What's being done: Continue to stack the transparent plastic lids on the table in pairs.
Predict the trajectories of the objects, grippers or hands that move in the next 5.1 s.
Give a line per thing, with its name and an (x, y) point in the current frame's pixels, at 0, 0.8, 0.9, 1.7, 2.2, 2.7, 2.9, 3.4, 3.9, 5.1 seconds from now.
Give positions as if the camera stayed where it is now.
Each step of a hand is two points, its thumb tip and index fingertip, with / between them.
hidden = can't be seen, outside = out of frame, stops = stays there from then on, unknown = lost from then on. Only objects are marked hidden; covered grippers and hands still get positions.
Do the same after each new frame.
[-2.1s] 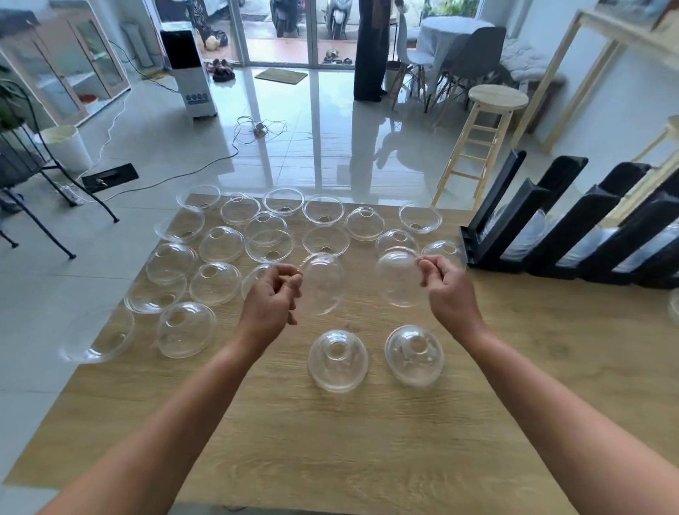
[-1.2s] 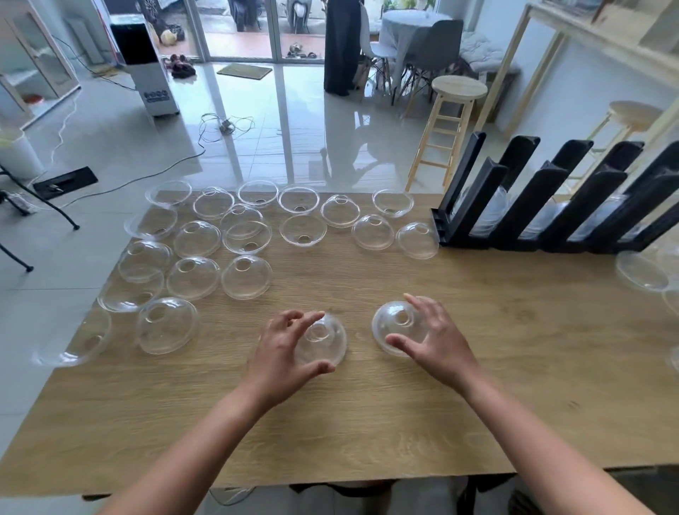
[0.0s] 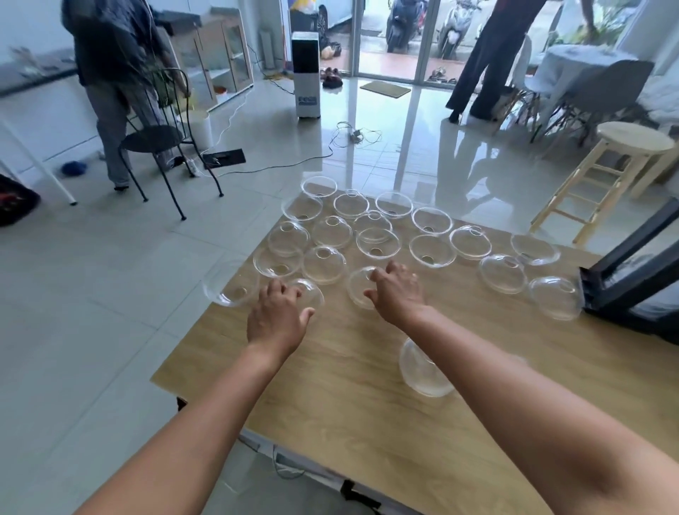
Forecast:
clear plastic dome lid: (301, 298) (448, 350) (447, 354) (438, 353) hidden hidden hidden hidden hidden hidden
clear plastic dome lid: (368, 288) (519, 342) (522, 359) (510, 382) hidden hidden hidden hidden hidden hidden
clear plastic dome lid: (230, 282) (230, 282) (230, 282) (230, 282) (230, 282) (234, 288) (250, 271) (404, 325) (432, 349) hidden
clear plastic dome lid: (277, 261) (277, 261) (277, 261) (277, 261) (277, 261) (278, 265) (300, 265) (475, 321) (514, 380) hidden
left hand: (313, 308)/(298, 292) (453, 373)/(445, 352) (454, 378)/(448, 356) (431, 344)/(424, 325) (246, 308)/(235, 279) (232, 307)/(227, 306) (237, 282)/(239, 292) (377, 309)/(390, 315) (408, 325)/(415, 327) (294, 247)/(287, 228)
right hand: (364, 291)/(371, 274) (507, 349)/(535, 358) (507, 364)/(532, 374) (473, 338)/(491, 331) (296, 285)/(297, 263) (291, 271)/(290, 273) (302, 258)/(300, 261) (507, 307)/(495, 311) (556, 372)/(539, 375) (349, 272)/(355, 253)

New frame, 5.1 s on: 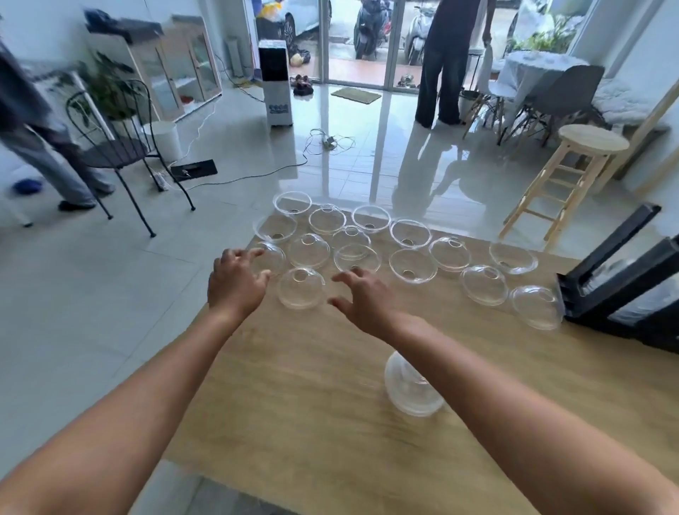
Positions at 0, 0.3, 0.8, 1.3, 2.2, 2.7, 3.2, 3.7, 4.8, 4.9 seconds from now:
clear plastic dome lid: (266, 260) (267, 260) (280, 273) (423, 354) (421, 366) hidden hidden hidden hidden hidden
clear plastic dome lid: (301, 288) (297, 288) (324, 292) (496, 357) (508, 402) hidden hidden hidden hidden hidden
clear plastic dome lid: (358, 260) (358, 260) (358, 260) (358, 260) (358, 260) (360, 261) (377, 260) (428, 347) (409, 340) hidden
clear plastic dome lid: (413, 265) (413, 265) (413, 265) (413, 265) (413, 265) (411, 264) (455, 277) (518, 383) (472, 363) hidden
left hand: (268, 273)/(259, 251) (268, 266)/(261, 247) (285, 280)/(274, 278) (429, 369)/(418, 351) (426, 353)/(417, 330) (347, 283)/(358, 264) (373, 254)/(372, 256) (412, 317)/(421, 329) (415, 381)/(432, 316) (423, 367)/(420, 297)
right hand: (328, 298)/(333, 276) (293, 293)/(299, 274) (319, 297)/(330, 294) (487, 360)/(511, 366) (475, 340)/(490, 331) (423, 290)/(409, 272) (476, 268)/(468, 268) (556, 370)/(539, 371) (459, 390)/(494, 336) (457, 366)/(500, 319)

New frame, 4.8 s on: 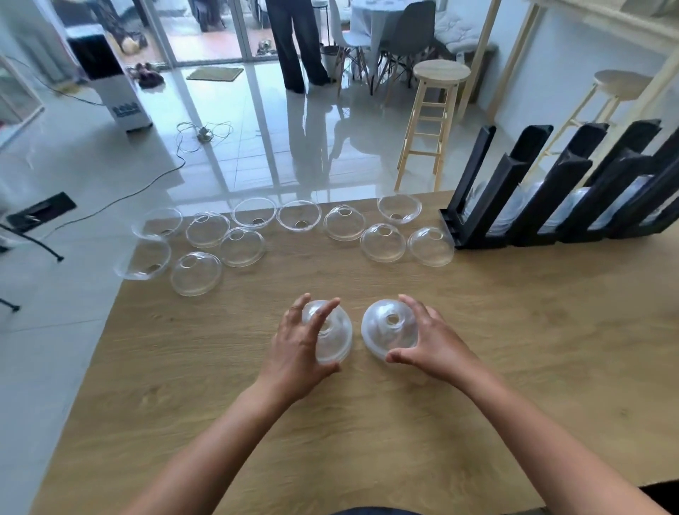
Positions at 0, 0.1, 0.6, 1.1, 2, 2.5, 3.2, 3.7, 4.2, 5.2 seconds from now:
clear plastic dome lid: (143, 259) (143, 259) (143, 259) (139, 264) (321, 327) (319, 332) hidden hidden hidden hidden
clear plastic dome lid: (196, 273) (196, 273) (196, 273) (193, 282) (389, 324) (388, 326) hidden hidden hidden hidden
clear plastic dome lid: (158, 224) (158, 224) (158, 224) (158, 224) (158, 224) (158, 224) (158, 224) (158, 223) (182, 207) (314, 327)
clear plastic dome lid: (208, 230) (208, 230) (208, 230) (208, 230) (208, 230) (208, 230) (208, 230) (197, 230) (233, 200) (384, 325)
left hand: (342, 367)/(337, 299) (342, 354)/(318, 286) (129, 284)/(120, 258) (136, 276)/(136, 276) (296, 312)/(308, 307) (327, 355)/(328, 299) (168, 237)/(158, 212) (155, 239)/(154, 238) (147, 212)/(162, 208) (316, 325)/(315, 289)
right hand: (383, 358)/(400, 293) (374, 338)/(399, 276) (193, 284)/(192, 258) (182, 285)/(192, 280) (385, 314)/(400, 321) (370, 338)/(388, 293) (209, 245)/(217, 225) (192, 234)/(200, 218) (227, 203)/(239, 205) (370, 328)/(391, 302)

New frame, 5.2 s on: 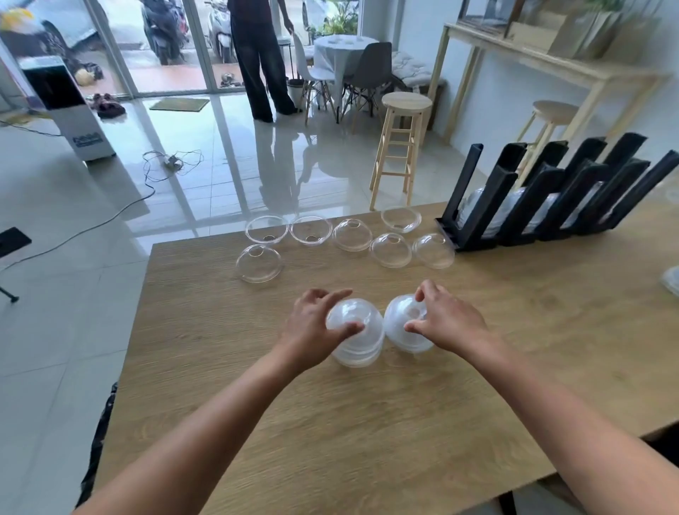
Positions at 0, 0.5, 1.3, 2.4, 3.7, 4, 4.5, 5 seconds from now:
clear plastic dome lid: (259, 263) (259, 263) (254, 269) (358, 321) (347, 311) hidden hidden hidden
clear plastic dome lid: (267, 229) (267, 229) (259, 232) (414, 297) (407, 316) hidden hidden hidden
left hand: (359, 323)/(350, 291) (284, 280)/(272, 255) (259, 270)/(250, 264) (369, 330)/(362, 315) (375, 333)/(359, 275) (326, 249)/(323, 235) (308, 247)/(308, 236) (288, 218)/(291, 220)
right hand: (403, 324)/(418, 298) (337, 265)/(344, 256) (268, 238)/(265, 240) (439, 284)/(430, 288) (402, 349)/(400, 283) (384, 271)/(385, 252) (351, 239)/(356, 218) (341, 234)/(349, 230)

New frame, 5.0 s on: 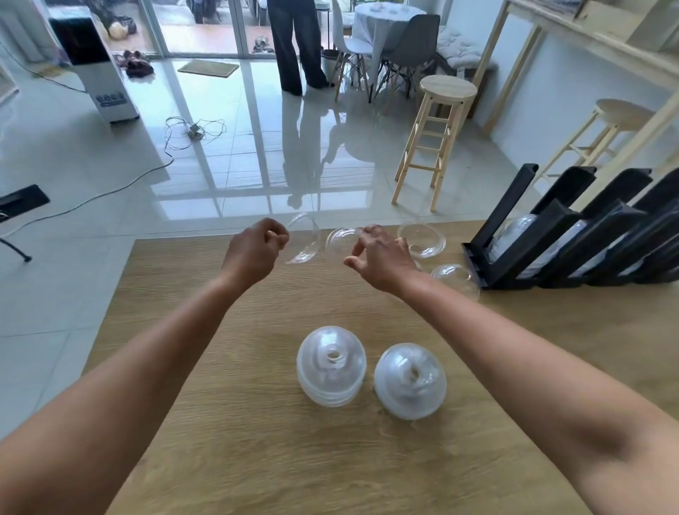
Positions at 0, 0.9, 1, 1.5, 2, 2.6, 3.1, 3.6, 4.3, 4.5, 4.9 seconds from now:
clear plastic dome lid: (300, 239) (338, 360) hidden hidden hidden hidden hidden hidden hidden hidden hidden
clear plastic dome lid: (347, 248) (409, 375) hidden hidden hidden hidden hidden hidden hidden hidden hidden
clear plastic dome lid: (403, 278) (403, 278) (403, 278) (403, 278) (408, 279) (379, 265) (358, 323) (340, 352) (344, 349) hidden hidden
clear plastic dome lid: (421, 240) (421, 240) (421, 240) (421, 240) (419, 239) (416, 232) (428, 324) (416, 369) hidden hidden hidden
left hand: (281, 235)/(285, 238) (310, 322)/(310, 309) (342, 350)/(335, 315) (366, 329)/(360, 296) (406, 291)/(408, 267) (385, 276)/(379, 264) (363, 344)/(350, 325) (353, 377)/(344, 326) (349, 378)/(346, 334) (351, 372)/(345, 333) (351, 367)/(344, 329)
right hand: (343, 259)/(354, 255) (406, 393)/(422, 354) (405, 404)/(414, 330) (420, 336)/(427, 298) (431, 259)/(427, 248) (430, 240)/(425, 240) (457, 305)/(445, 303) (451, 344)/(446, 334) (410, 374)/(421, 320) (451, 297)/(461, 279) (445, 291)/(457, 282)

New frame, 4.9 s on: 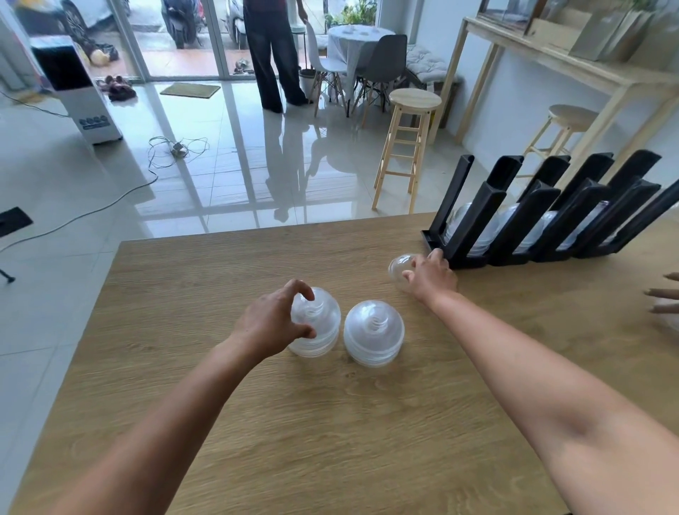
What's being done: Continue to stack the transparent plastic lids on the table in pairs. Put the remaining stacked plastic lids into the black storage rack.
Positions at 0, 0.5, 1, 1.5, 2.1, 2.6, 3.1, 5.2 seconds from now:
clear plastic dome lid: (408, 272) (387, 282) (372, 327) hidden hidden hidden hidden hidden
stack of clear dome lids: (373, 333) (373, 333) (373, 333) (375, 331) (373, 332) (387, 332) (486, 209) (542, 212)
left hand: (316, 332)/(309, 300) (316, 331)/(309, 298) (311, 335)/(302, 300) (377, 334)/(368, 292) (385, 347)/(372, 298) (397, 345)/(385, 294) (490, 227)/(493, 173) (574, 172)/(529, 190)
right hand: (405, 270)/(416, 263) (382, 276)/(394, 278) (360, 329)/(373, 316) (408, 303)/(408, 325) (405, 310)/(396, 333) (414, 331)/(412, 334) (532, 231)/(522, 230) (532, 236)/(531, 234)

